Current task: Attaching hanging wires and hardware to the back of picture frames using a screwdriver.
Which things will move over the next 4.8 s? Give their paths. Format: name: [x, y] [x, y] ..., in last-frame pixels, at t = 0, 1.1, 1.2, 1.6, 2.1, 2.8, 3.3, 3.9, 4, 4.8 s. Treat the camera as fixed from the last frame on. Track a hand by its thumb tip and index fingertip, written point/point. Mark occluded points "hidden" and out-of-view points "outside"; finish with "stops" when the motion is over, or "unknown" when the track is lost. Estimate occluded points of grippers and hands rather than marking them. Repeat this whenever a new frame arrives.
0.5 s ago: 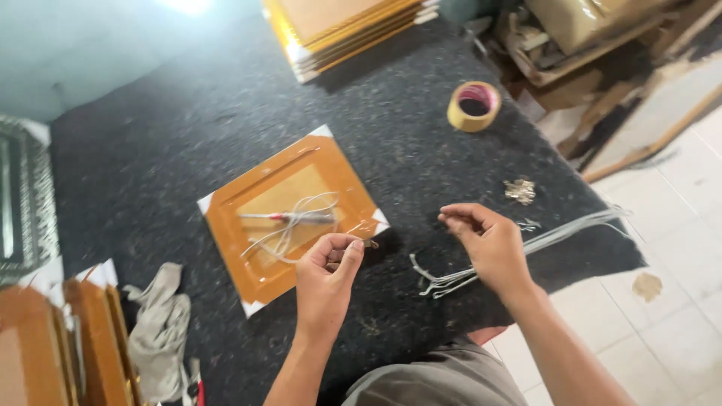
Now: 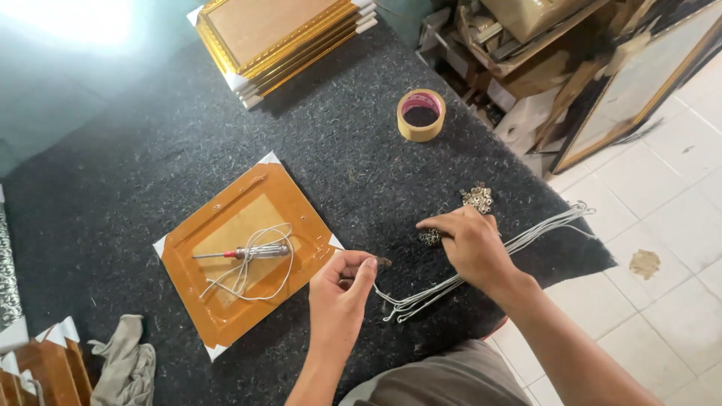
white hanging cord: [253, 266] [253, 266] [253, 266] [253, 266] [253, 266] [180, 305] [62, 332] [154, 300] [193, 286] [492, 255]
small metal hanger ring: [384, 263] [447, 220] hidden hidden hidden hidden hidden hidden hidden hidden
left hand: [372, 261]/[378, 269] [440, 224]/[434, 205] [419, 223]/[414, 204] [348, 252]/[353, 250] [234, 338]/[259, 327] outside outside [14, 388]/[30, 379] [49, 372]/[59, 365] [386, 310]/[383, 312]
right hand: [450, 238]/[419, 228] [491, 197]/[490, 185] [494, 193]/[492, 178] [465, 190]/[460, 179] [277, 293]/[273, 286] [160, 314]/[168, 307] [74, 323]/[95, 326] [250, 239]/[274, 237] [309, 221]/[327, 219] [621, 194]/[622, 196]

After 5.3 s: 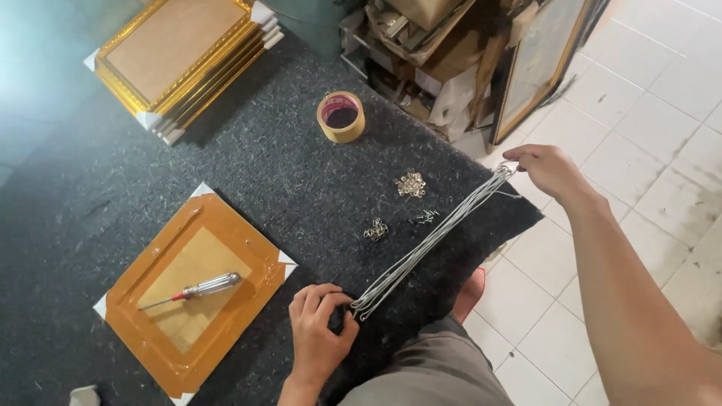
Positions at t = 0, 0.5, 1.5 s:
white hanging cord: [431, 238] [430, 239] [403, 271]
left hand: [346, 311]/[348, 304] [364, 305]/[363, 302] [160, 384]/[127, 377]
right hand: [526, 157]/[503, 160] [538, 148]/[511, 144] [183, 317]/[182, 295]

